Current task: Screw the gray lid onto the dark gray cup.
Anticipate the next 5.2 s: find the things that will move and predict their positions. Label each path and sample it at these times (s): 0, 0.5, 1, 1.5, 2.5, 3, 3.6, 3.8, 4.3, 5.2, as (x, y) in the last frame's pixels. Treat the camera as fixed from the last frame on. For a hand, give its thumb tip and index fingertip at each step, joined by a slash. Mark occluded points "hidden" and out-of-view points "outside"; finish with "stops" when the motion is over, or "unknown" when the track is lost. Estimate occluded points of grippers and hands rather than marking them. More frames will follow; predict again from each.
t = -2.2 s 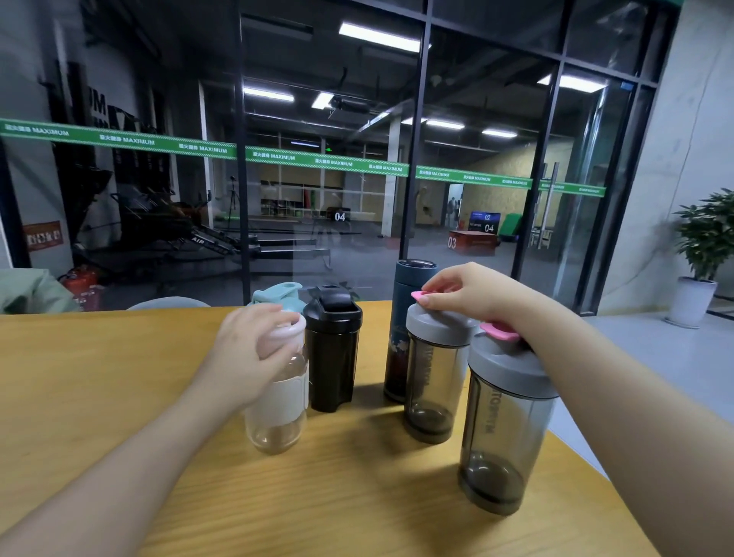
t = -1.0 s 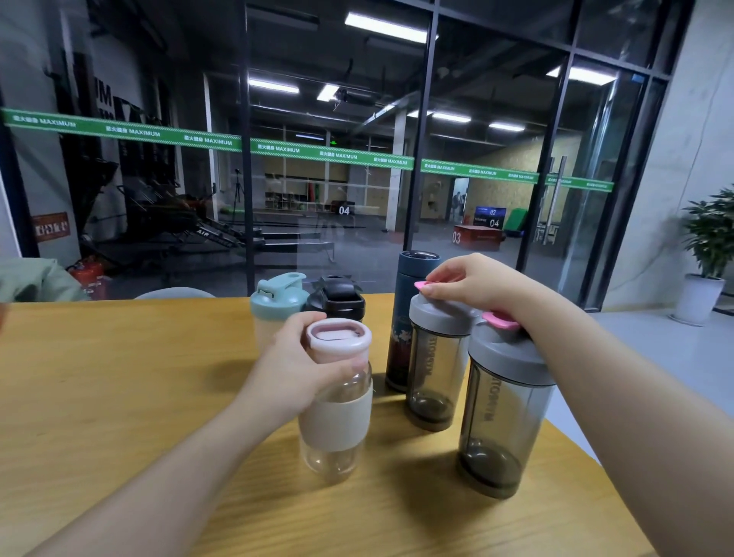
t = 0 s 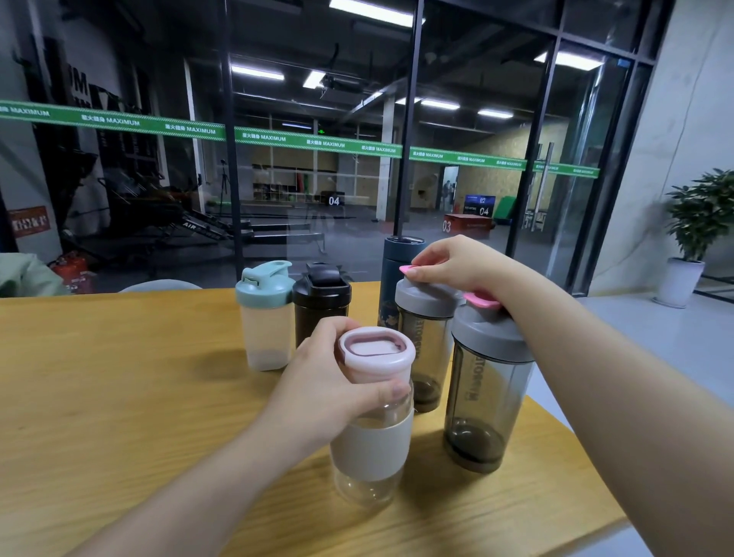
clear bottle with pale pink lid and white sleeve: (373, 420) (371, 416) (355, 375) (349, 368) stops
translucent shaker with teal lid: (266, 317) (266, 317) (266, 317) (266, 317) (266, 317) (266, 317) (266, 317) (266, 317) (266, 317) (243, 316)
left hand: (409, 393)/(371, 329) (406, 387)/(371, 327) (381, 340)/(340, 290) (348, 300)/(299, 272) (328, 293)/(353, 267) (344, 292)/(355, 268) (351, 283)/(336, 270) (357, 284)/(339, 268) (299, 241)/(300, 236) (258, 301)/(269, 271)

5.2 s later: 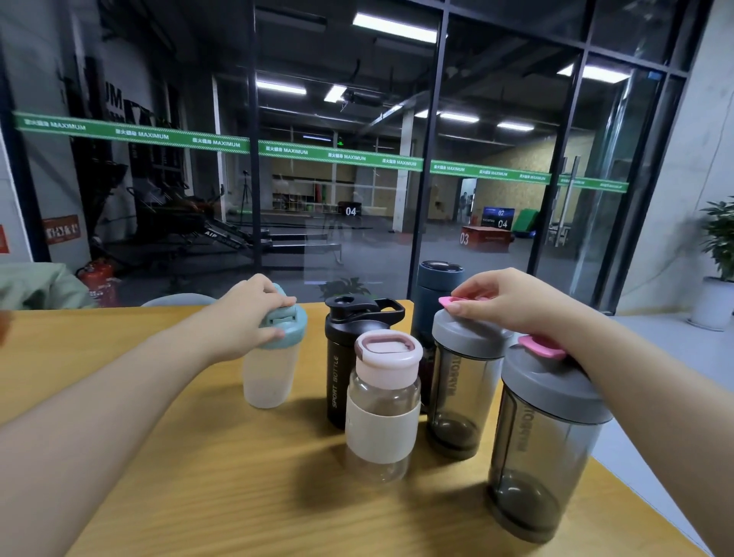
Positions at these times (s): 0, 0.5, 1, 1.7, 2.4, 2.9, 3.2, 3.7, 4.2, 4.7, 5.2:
translucent shaker with teal lid: (272, 351) (259, 358) (259, 365) (303, 432) (418, 501) (437, 503) (437, 506) (438, 510) (438, 516) (434, 502) (420, 467)
left hand: (285, 329)/(296, 296) (289, 323)/(289, 301) (294, 339)/(283, 308) (339, 359)/(309, 327) (468, 421)/(404, 391) (494, 411)/(450, 355) (476, 406)/(446, 381) (491, 442)/(445, 376) (497, 467)/(397, 369) (474, 464)/(402, 369) (353, 363)/(348, 333)
right hand: (438, 302)/(446, 298) (439, 303)/(446, 298) (439, 303)/(447, 298) (439, 305)/(448, 299) (440, 304)/(448, 298) (450, 290)/(452, 291) (471, 249)/(477, 265) (546, 379)/(531, 337) (513, 397)/(522, 333) (454, 387)/(436, 362) (345, 412)/(326, 355)

